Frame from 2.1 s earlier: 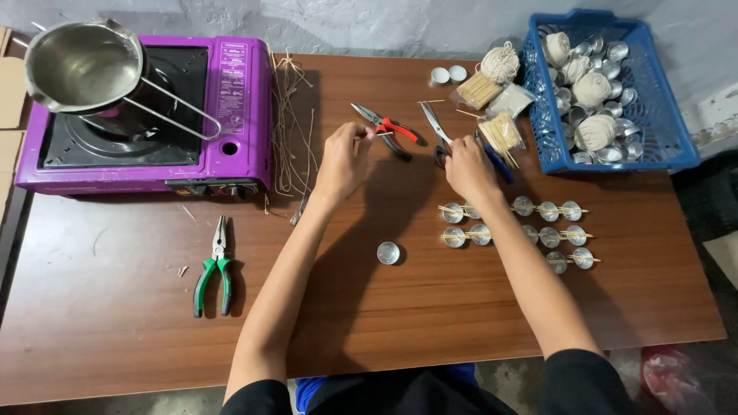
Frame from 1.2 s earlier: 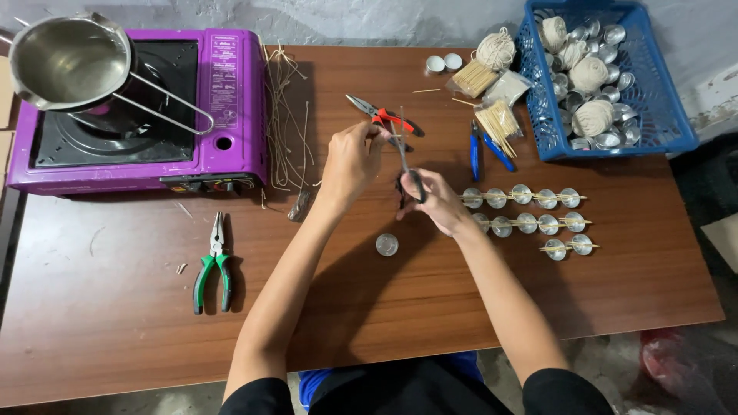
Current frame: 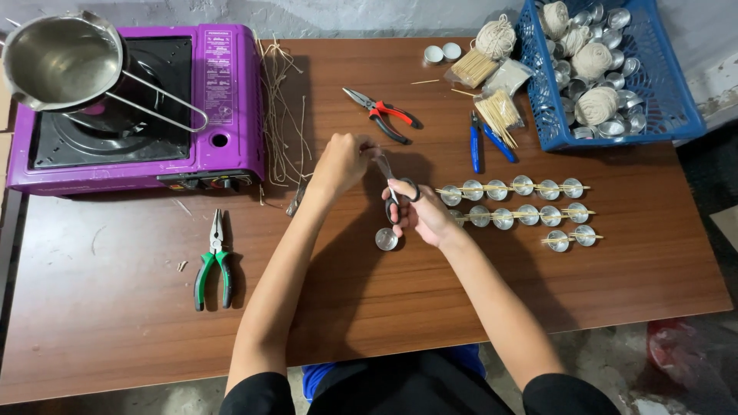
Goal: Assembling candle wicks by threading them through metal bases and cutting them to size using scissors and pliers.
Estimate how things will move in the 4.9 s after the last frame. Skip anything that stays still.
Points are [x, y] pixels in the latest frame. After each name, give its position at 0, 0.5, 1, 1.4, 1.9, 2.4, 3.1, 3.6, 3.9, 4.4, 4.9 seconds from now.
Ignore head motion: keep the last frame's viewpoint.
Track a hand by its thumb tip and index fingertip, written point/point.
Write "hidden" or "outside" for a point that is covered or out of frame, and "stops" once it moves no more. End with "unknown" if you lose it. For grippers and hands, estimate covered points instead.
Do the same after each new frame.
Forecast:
black-handled scissors: [392, 184] [448, 126] [440, 117] [442, 125] stops
blue-handled cutters: [483, 138] [483, 138] [483, 138] [483, 138] [483, 138] [483, 138] [483, 138] [483, 138] [494, 141] [498, 142] [417, 185]
length of waxed wick: [371, 150] [350, 118] [332, 123] stops
thin wire piece: hidden hidden hidden hidden [346, 158] [371, 162] [382, 150] [378, 139] stops
left hand: [373, 153]/[374, 151] [351, 120]/[346, 117] [348, 162]/[335, 156] [340, 155]/[333, 153] [348, 167]/[335, 163] [371, 172]/[371, 153] [380, 139]/[374, 131] [383, 144]/[373, 130] [381, 140]/[371, 131] [377, 135]/[367, 130] [377, 135]/[370, 132]
right hand: [388, 181]/[385, 196] [448, 154]/[458, 144] [440, 145]/[451, 136] [475, 148]/[486, 145] [471, 166]/[501, 146] [392, 171]/[376, 152] [391, 159]/[402, 137] [471, 163]/[503, 142] [476, 154]/[507, 140] [498, 133]/[473, 141] [423, 171]/[392, 179]

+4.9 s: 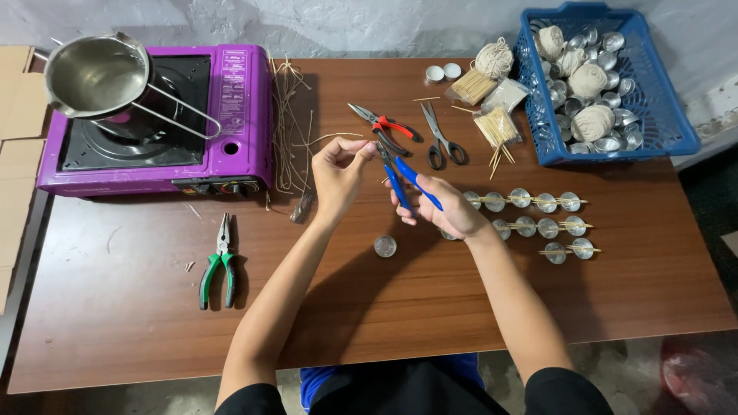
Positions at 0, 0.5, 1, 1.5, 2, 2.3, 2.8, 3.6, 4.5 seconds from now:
blue-handled cutters: [402, 181] [403, 180] [395, 192] [402, 213] [450, 184] [486, 132] [488, 136] [492, 141] [492, 141]
thin wire piece: [376, 145] [376, 145] [374, 160] [370, 178] [367, 155] [363, 152] [364, 151] [377, 159] [409, 155]
left hand: [377, 144]/[370, 141] [377, 145]/[370, 141] [378, 162]/[371, 155] [372, 181]/[370, 173] [367, 161]/[367, 153] [365, 155]/[361, 146] [367, 154]/[362, 148] [374, 164]/[374, 160] [349, 156]/[347, 145]
right hand: [418, 177]/[390, 185] [413, 176]/[396, 187] [403, 191]/[390, 206] [412, 201]/[387, 217] [448, 186]/[436, 174] [475, 154]/[501, 137] [477, 155]/[506, 137] [384, 157]/[384, 156] [413, 159]/[412, 154]

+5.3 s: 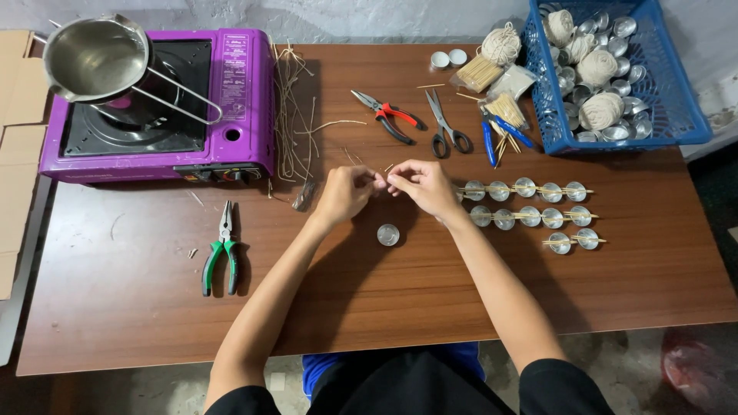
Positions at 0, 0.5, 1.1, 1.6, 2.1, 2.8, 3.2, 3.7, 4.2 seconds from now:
pair of wooden toothpicks: hidden [503, 149] [503, 149] [507, 147] [438, 147] [390, 166] [392, 169] [394, 175] [390, 175]
right hand: [388, 178]/[387, 174] [412, 179]/[411, 175] [501, 156]/[505, 159] [505, 158]/[512, 156] [435, 159]/[435, 155] [387, 176]/[388, 176] [390, 184]/[389, 184] [394, 191]/[393, 184] [392, 190]/[392, 181]

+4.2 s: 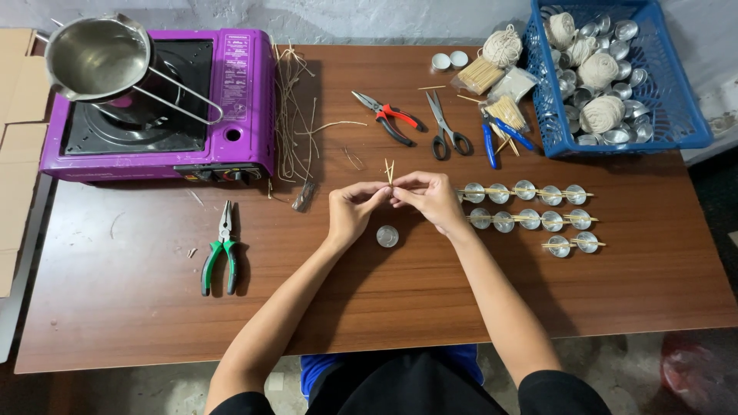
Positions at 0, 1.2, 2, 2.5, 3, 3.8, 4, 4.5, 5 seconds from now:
pair of wooden toothpicks: [390, 176] [390, 180] [412, 172] [393, 180] [392, 182] [389, 185] stops
right hand: [392, 191]/[392, 183] [395, 196]/[393, 191] [407, 169]/[404, 171] [397, 186]/[393, 175] [397, 187]/[393, 176] [392, 189]/[388, 177] [392, 187]/[386, 176] [391, 189]/[383, 179] [389, 191]/[381, 178]

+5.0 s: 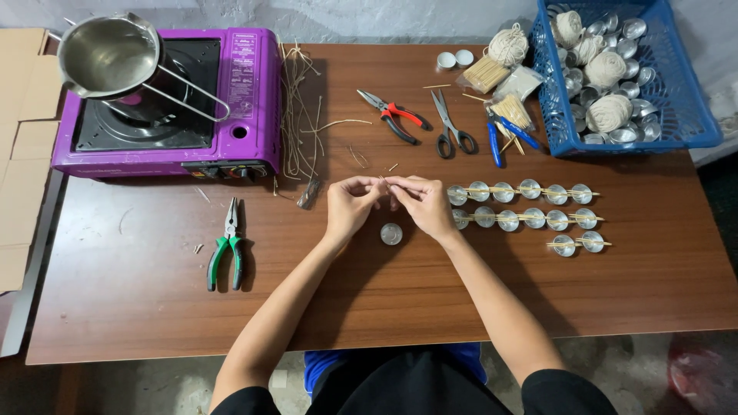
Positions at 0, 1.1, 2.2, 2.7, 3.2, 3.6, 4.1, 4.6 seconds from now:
left hand: [386, 184]/[384, 181] [387, 183]/[383, 183] [386, 192]/[383, 190] [369, 184]/[376, 185] [387, 188]/[391, 184] [386, 191]/[386, 186] [381, 188]/[383, 184] [372, 186]/[377, 185]
right hand: [392, 189]/[385, 177] [391, 182]/[387, 177] [397, 182]/[392, 181] [385, 196]/[386, 195] [393, 183]/[394, 181] [393, 182]/[393, 179] [396, 184]/[391, 184] [387, 192]/[388, 190]

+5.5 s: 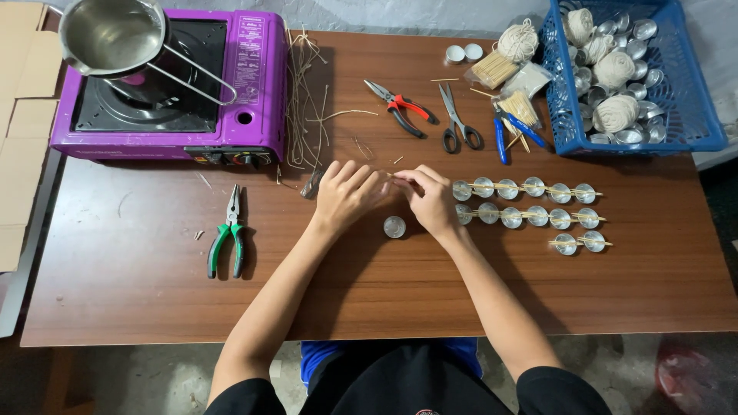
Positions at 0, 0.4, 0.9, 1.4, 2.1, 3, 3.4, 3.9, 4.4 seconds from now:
left hand: [386, 182]/[377, 183] [386, 183]/[379, 180] [385, 191]/[389, 181] [386, 183]/[388, 178] [392, 182]/[387, 180] [386, 173]/[385, 174] [385, 172]/[384, 172] [384, 171]/[369, 165] [390, 175]/[385, 174]
right hand: [394, 179]/[395, 177] [397, 181]/[392, 179] [387, 194]/[387, 184] [392, 188]/[393, 173] [392, 182]/[398, 170] stops

